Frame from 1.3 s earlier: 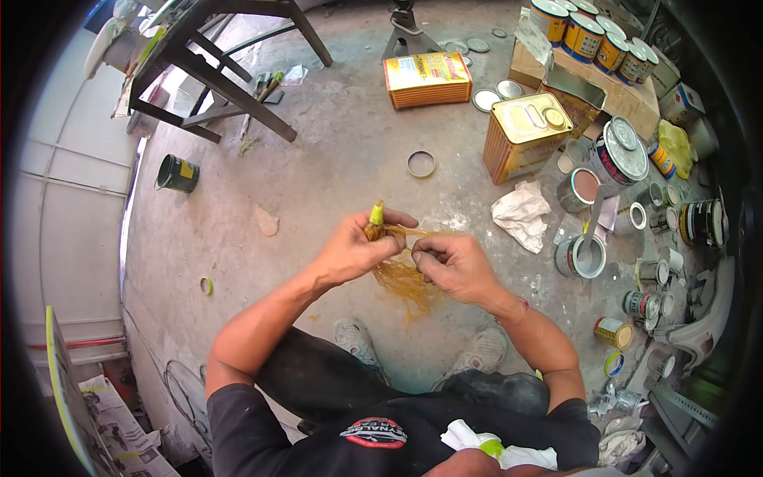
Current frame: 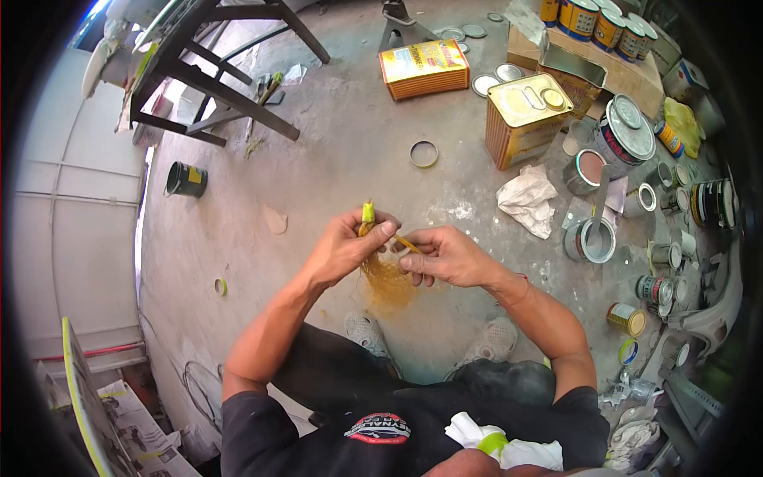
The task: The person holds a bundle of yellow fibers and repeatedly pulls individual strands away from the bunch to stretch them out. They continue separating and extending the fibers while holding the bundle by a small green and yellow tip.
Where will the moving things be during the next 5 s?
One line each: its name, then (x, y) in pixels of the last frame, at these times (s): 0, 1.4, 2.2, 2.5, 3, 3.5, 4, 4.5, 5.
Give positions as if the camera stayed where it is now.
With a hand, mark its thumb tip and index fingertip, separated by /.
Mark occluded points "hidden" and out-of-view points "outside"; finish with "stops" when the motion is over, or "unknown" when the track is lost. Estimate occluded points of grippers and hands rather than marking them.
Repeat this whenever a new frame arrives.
yellow fiber bundle with green taped tip: (378, 265) (332, 267) (372, 255) (381, 259) (384, 263) (381, 262) (348, 251) (260, 226) (366, 247)
left hand: (392, 225)/(396, 229) (350, 220)/(353, 237) (371, 205)/(381, 226) (379, 211)/(392, 232) (384, 215)/(401, 241) (395, 230)/(399, 246) (352, 193)/(356, 205) (217, 180)/(227, 188) (374, 204)/(379, 222)
right hand: (404, 259)/(397, 254) (503, 188)/(498, 199) (430, 246)/(427, 234) (395, 263)/(401, 246) (400, 259)/(400, 253) (414, 262)/(409, 260) (431, 257)/(421, 264) (517, 261)/(514, 263) (416, 239)/(411, 226)

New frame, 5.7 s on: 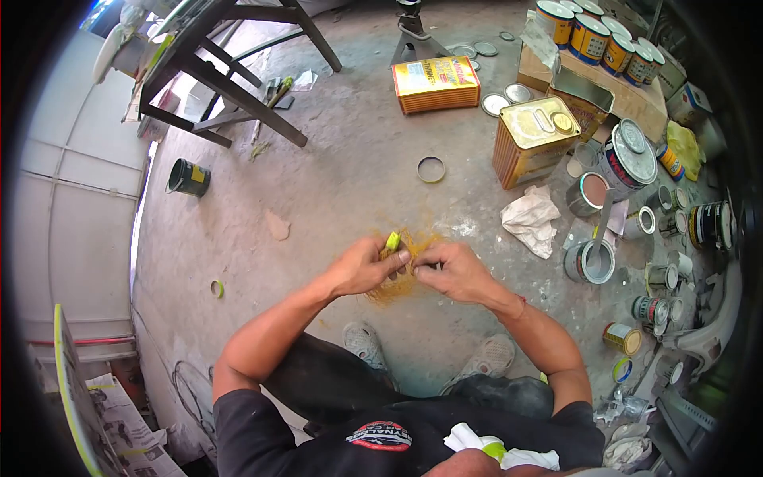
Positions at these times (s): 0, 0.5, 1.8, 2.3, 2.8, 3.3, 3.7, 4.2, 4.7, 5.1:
yellow fiber bundle with green taped tip: (399, 265) (288, 234) (400, 257) (252, 227) (389, 266) (372, 267) (265, 227) (391, 283) stops
left hand: (411, 257)/(406, 265) (252, 177)/(256, 190) (403, 245)/(394, 244) (206, 175)/(218, 189) (405, 245)/(399, 253) (370, 219)/(371, 223) (234, 186)/(240, 197) (409, 252)/(402, 259) (410, 258)/(408, 256) (406, 255)/(401, 254)
right hand: (421, 270)/(419, 267) (492, 253)/(494, 250) (430, 266)/(428, 263) (497, 260)/(499, 259) (414, 271)/(406, 256) (445, 266)/(436, 268) (499, 266)/(498, 261) (420, 272)/(417, 264) (426, 269)/(422, 260) (425, 263)/(427, 260)

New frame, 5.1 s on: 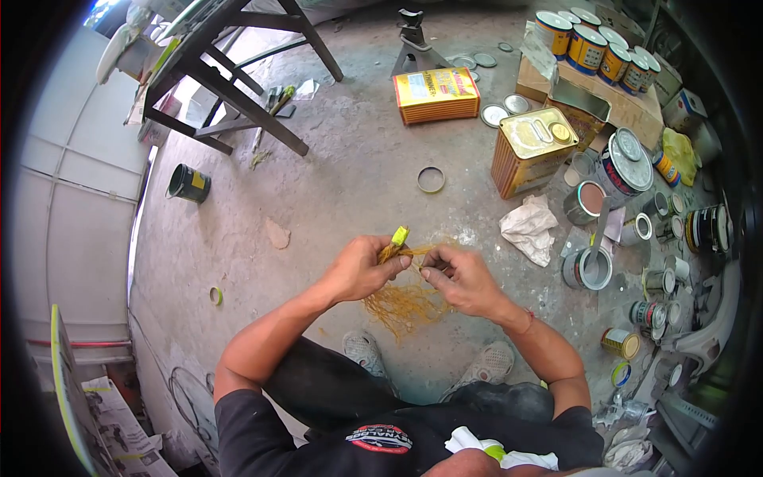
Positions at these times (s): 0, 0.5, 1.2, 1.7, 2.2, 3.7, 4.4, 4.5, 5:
yellow fiber bundle with green taped tip: (391, 293) (388, 292) (303, 238) (394, 262) (335, 257) (304, 258) (321, 241) (314, 226) (304, 233)
left hand: (409, 262)/(404, 262) (405, 259)/(405, 261) (278, 190)/(283, 194) (409, 246)/(411, 246) (331, 212)/(339, 213) (305, 204)/(303, 215) (304, 199)/(302, 196) (296, 200)/(292, 194) (297, 229)/(297, 222)
right hand: (428, 270)/(430, 267) (427, 270)/(426, 270) (492, 275)/(491, 270) (418, 270)/(417, 263) (467, 245)/(467, 249) (487, 251)/(501, 275) (534, 229)/(526, 263) (497, 254)/(498, 288) (461, 311)/(484, 326)

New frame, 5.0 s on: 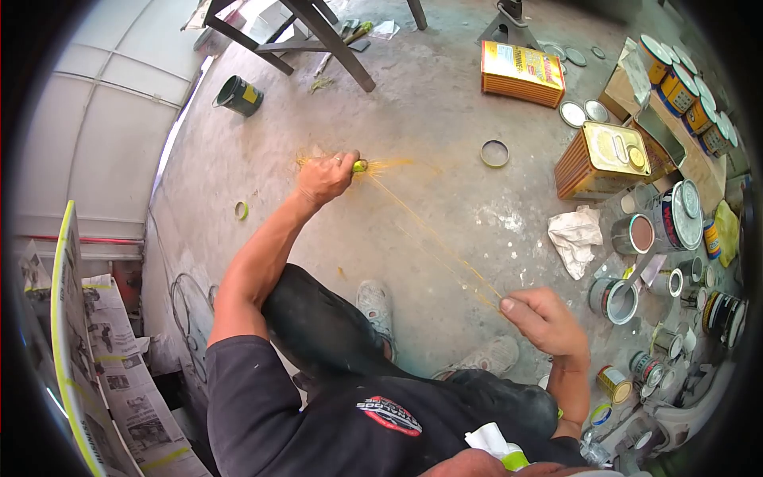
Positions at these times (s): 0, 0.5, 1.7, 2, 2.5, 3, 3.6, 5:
yellow fiber bundle with green taped tip: (361, 169) (331, 171) (464, 227) (471, 244) (455, 242) (372, 199) (375, 192) (359, 181)
left hand: (349, 162)/(352, 156) (316, 157)/(317, 152) (474, 220)/(472, 211) (479, 215)/(491, 219) (465, 238)/(466, 235) (365, 129)/(366, 141) (407, 148)/(398, 167) (337, 101)/(339, 116)
right hand: (505, 301)/(519, 324) (488, 286)/(499, 306) (474, 226)/(474, 200) (501, 235)/(494, 221) (490, 241)/(489, 236) (514, 246)/(513, 261) (515, 229)/(516, 220) (511, 258)/(506, 255)

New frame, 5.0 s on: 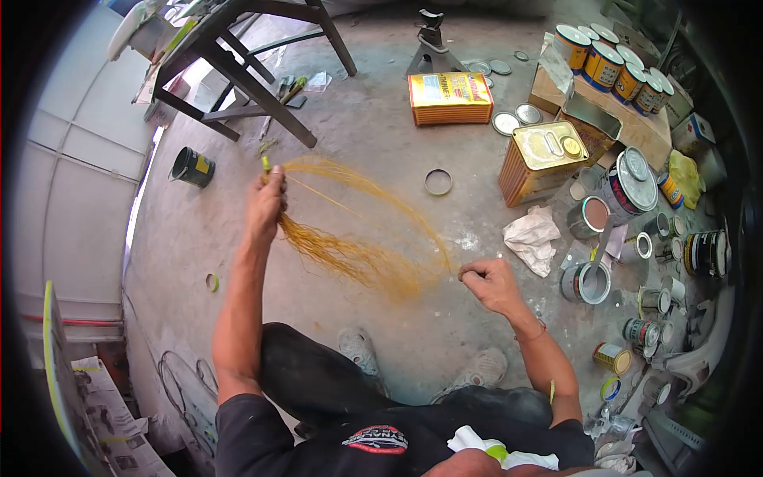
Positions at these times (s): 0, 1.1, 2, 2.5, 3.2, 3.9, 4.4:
yellow fiber bundle with green taped tip: (312, 238) (407, 279) (261, 207) (388, 267) (343, 237) (381, 263) (412, 283)
left hand: (280, 167)/(284, 181) (438, 251)/(431, 260) (220, 163)/(230, 172) (414, 240)/(400, 253) (329, 168)/(331, 185) (418, 229)/(401, 243) (440, 265)/(440, 265)
right hand: (467, 276)/(463, 275) (449, 259)/(441, 252) (517, 265)/(520, 265) (437, 265)/(432, 252) (456, 272)/(446, 276) (454, 256)/(450, 249) (439, 275)/(438, 270)

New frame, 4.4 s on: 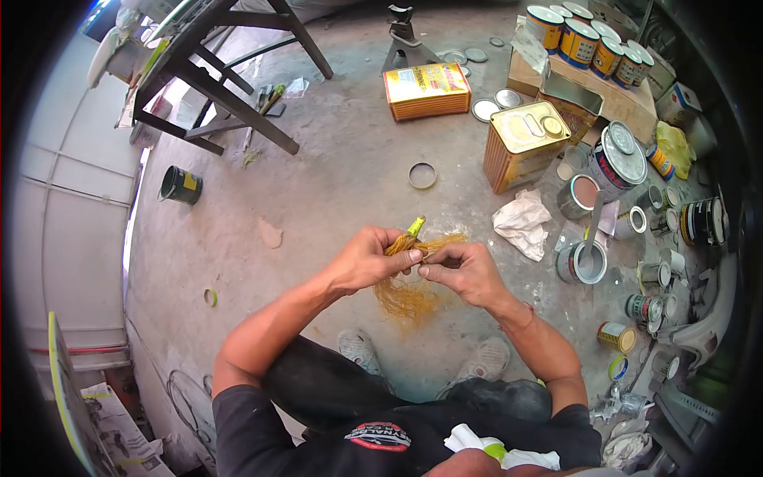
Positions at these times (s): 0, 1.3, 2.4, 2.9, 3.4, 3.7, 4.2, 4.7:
yellow fiber bundle with green taped tip: (397, 279) (397, 277) (398, 279) (238, 200) (372, 311) (362, 282) (291, 241) (386, 268)
left hand: (422, 258)/(424, 258) (407, 249)/(406, 250) (416, 246)/(414, 250) (231, 164)/(242, 166) (401, 283)/(394, 285) (371, 236)/(370, 242) (304, 201)/(300, 216) (402, 240)/(400, 250)
right hand: (424, 269)/(423, 264) (421, 259)/(416, 253) (418, 253)/(411, 253) (497, 274)/(499, 286) (417, 272)/(416, 235) (444, 281)/(435, 287) (492, 253)/(494, 243) (404, 262)/(401, 251)

